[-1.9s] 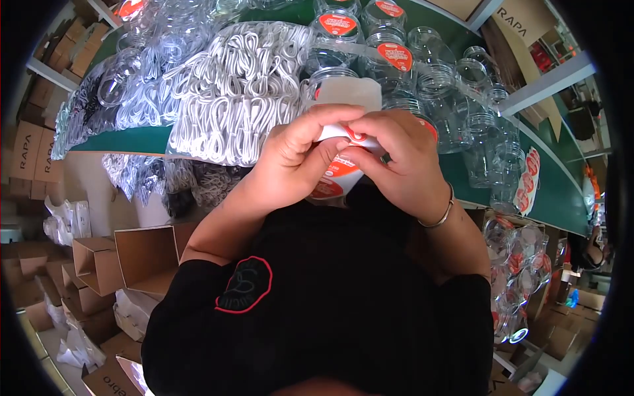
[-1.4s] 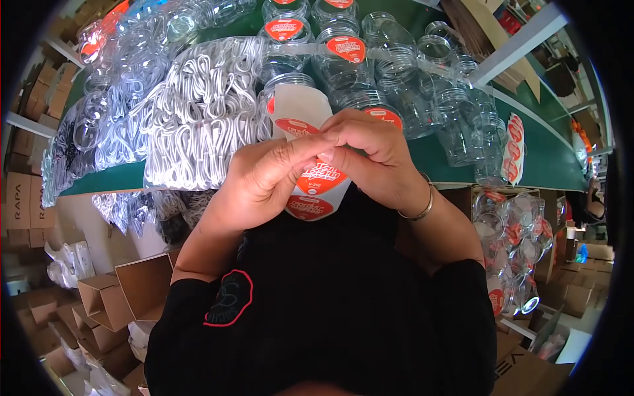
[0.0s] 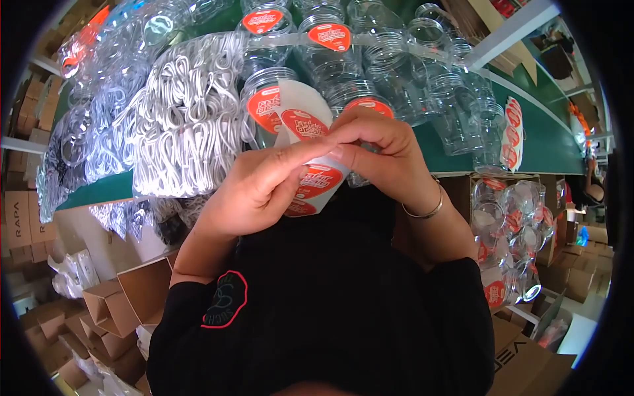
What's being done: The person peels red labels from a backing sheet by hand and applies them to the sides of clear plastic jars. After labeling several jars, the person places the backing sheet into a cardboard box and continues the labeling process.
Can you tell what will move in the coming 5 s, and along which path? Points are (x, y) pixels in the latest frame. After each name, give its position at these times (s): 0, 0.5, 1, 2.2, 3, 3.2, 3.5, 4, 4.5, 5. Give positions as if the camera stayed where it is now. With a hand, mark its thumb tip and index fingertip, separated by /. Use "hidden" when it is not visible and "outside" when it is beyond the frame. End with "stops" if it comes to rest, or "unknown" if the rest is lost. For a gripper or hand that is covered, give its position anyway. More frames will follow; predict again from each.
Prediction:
white label backing sheet: (309, 153) (307, 140) (299, 120) (284, 127) (273, 119) (269, 122) (260, 118) (259, 112) (263, 82) (285, 103)
red label: (303, 124) (402, 127) (415, 60) (407, 71) stops
red label: (317, 179) (305, 172) (302, 153) (286, 165) (274, 158) (273, 157) (264, 152) (265, 146) (268, 100) (284, 67)
red label: (300, 208) (289, 205) (296, 184) (280, 196) (270, 187) (269, 186) (262, 178) (265, 172) (265, 165) (294, 148)
clear plastic jar: (374, 20) (374, 20) (374, 20) (374, 20) (373, 14) (385, 4) (387, 5) (378, 15) (380, 20) (380, 20)
left hand: (285, 177)/(322, 145) (287, 167)/(317, 148) (282, 147)/(302, 128) (265, 159)/(284, 141) (254, 155)/(272, 135) (247, 157)/(270, 129) (244, 151)/(259, 128) (241, 143)/(256, 120) (239, 83)/(209, 45) (283, 116)/(292, 107)
right hand: (335, 152)/(327, 147) (440, 126)/(436, 113) (431, 77)/(433, 68) (404, 36)/(405, 18) (405, 28)/(391, 10) outside outside outside (289, 50)/(298, 61) (319, 102)/(304, 74)

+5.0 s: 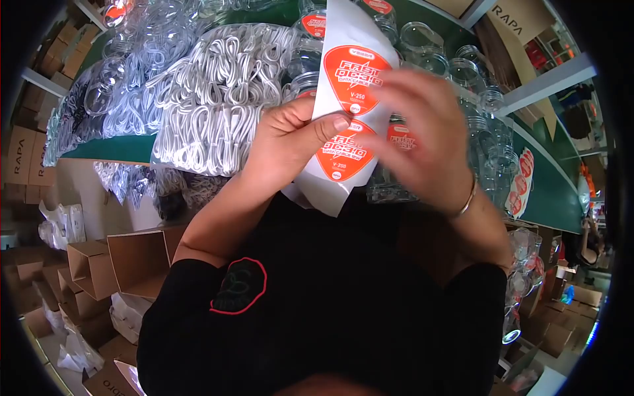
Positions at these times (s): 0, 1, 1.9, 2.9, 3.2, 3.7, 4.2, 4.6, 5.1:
white label backing sheet: (347, 109) (394, 163) (388, 162) (411, 159) (410, 160) (412, 162) (431, 156) (428, 163) (413, 176)
red label: (355, 77) (389, 142) (376, 137) (497, 145) (494, 141) (489, 146) stops
red label: (345, 151) (408, 188) (394, 191) (420, 190) (419, 188) (419, 191) (424, 178) (441, 159) (422, 163)
left hand: (339, 120)/(349, 114) (388, 173)/(396, 173) (379, 177)/(385, 177) (391, 170)/(392, 170) (392, 170)/(395, 170) (392, 171)/(396, 170) (412, 157)/(415, 155) (411, 171)/(416, 171) (410, 188)/(415, 187)
right hand: (378, 117)/(377, 90) (414, 168)/(415, 158) (402, 164)/(397, 163) (504, 162)/(508, 158) (501, 157)/(505, 154) (490, 166)/(493, 160) (446, 181)/(445, 171) (437, 182)/(455, 173) (418, 193)/(425, 185)

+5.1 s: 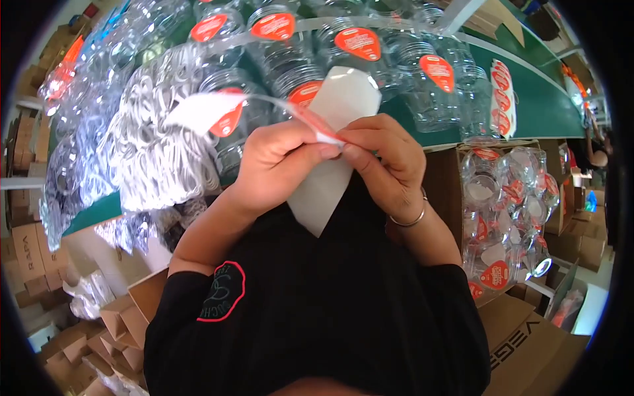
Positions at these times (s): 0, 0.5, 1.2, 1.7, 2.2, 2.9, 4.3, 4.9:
white label backing sheet: (322, 139) (353, 133) (344, 121) (343, 117) (342, 117) (412, 117) (110, 270) (96, 262)
red label: (315, 122) (371, 128) (500, 95) (488, 88) (491, 95) stops
left hand: (324, 153)/(330, 149) (328, 154)/(334, 151) (317, 151)/(323, 146) (319, 151)/(324, 146) (320, 153)/(325, 148) (307, 174)/(318, 158) (85, 296)/(80, 289) (96, 274)/(91, 270)
right hand: (338, 154)/(339, 144) (414, 140)/(413, 136) (508, 107)/(510, 105) (501, 104)/(502, 103) (496, 109)/(496, 106) (439, 89)/(433, 73) (283, 196)/(253, 156) (277, 162)/(261, 152)

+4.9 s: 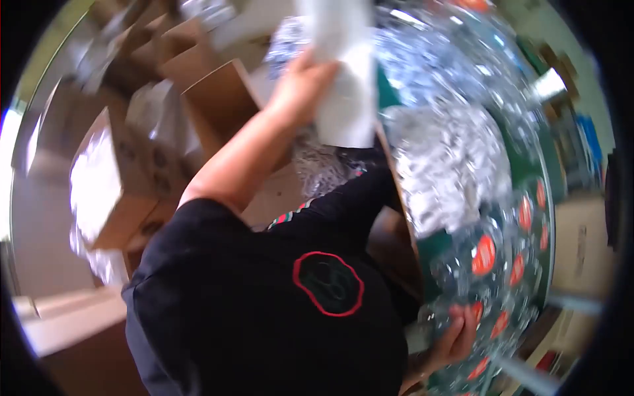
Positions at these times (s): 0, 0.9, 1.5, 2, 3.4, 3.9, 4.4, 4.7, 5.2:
cardboard box of white backing paper: (124, 183) (125, 189) (126, 194) (225, 206) stops

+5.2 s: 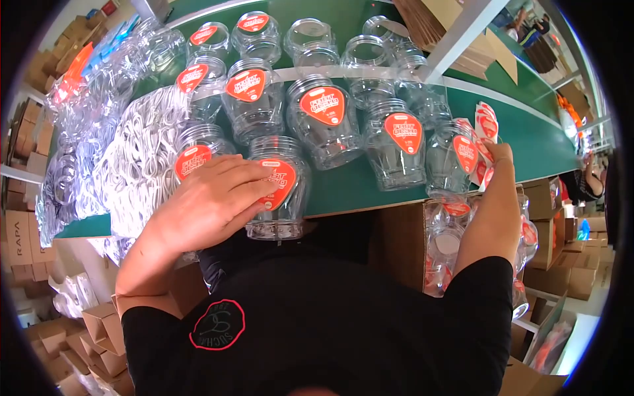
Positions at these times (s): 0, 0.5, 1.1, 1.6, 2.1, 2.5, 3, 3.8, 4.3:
white label backing sheet: (486, 141) (510, 142) (299, 129) (199, 176) (217, 215) (227, 214) (236, 214) (235, 218) (237, 219)
red label: hidden hidden (243, 89) (161, 117) (215, 180) (226, 174) (237, 171) (242, 179) (237, 176)
red label: hidden hidden (318, 165) (204, 180) (222, 216) (232, 209) (241, 208) (241, 214) (243, 216)
left hand: (258, 202)/(271, 182) (262, 202)/(278, 177) (275, 175)/(289, 126) (174, 159)/(189, 146) (208, 196)/(220, 190) (216, 195)/(228, 188) (228, 196)/(239, 190) (227, 201)/(241, 195) (229, 204)/(244, 198)
right hand: (483, 139)/(494, 150) (508, 130)/(517, 135) (324, 105)/(323, 95) (235, 163)/(237, 151) (229, 189)/(211, 175) (234, 183)/(225, 170) (246, 181)/(238, 175) (246, 186)/(239, 183) (248, 188)/(241, 185)

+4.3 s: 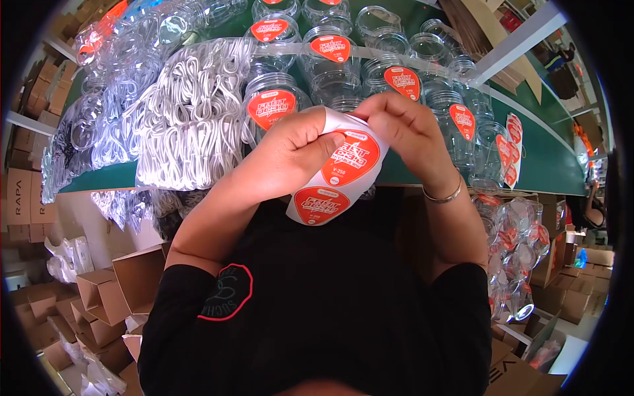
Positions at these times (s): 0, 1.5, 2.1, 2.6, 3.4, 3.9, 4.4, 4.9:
white label backing sheet: (342, 160) (303, 109) (306, 109) (308, 112) (310, 93) (355, 112) (357, 143) (381, 153)
red label: (355, 115) (390, 10) (383, 11) (384, 10) (392, 16) stops
red label: (350, 157) (298, 135) (301, 134) (302, 138) (313, 113) (360, 94) (353, 121) (377, 128)
left hand: (333, 145)/(352, 140) (282, 125)/(299, 118) (286, 125)/(303, 115) (285, 128)/(303, 117) (296, 106)/(309, 95) (346, 133)/(356, 124) (349, 155)/(354, 160) (365, 162)/(373, 166)
right hand: (363, 130)/(357, 125) (398, 11)/(397, 10) (396, 12)/(395, 11) (393, 13)/(394, 12) (379, 23)/(369, 28) (392, 106)/(396, 80) (377, 153)/(377, 139) (405, 149)/(399, 144)

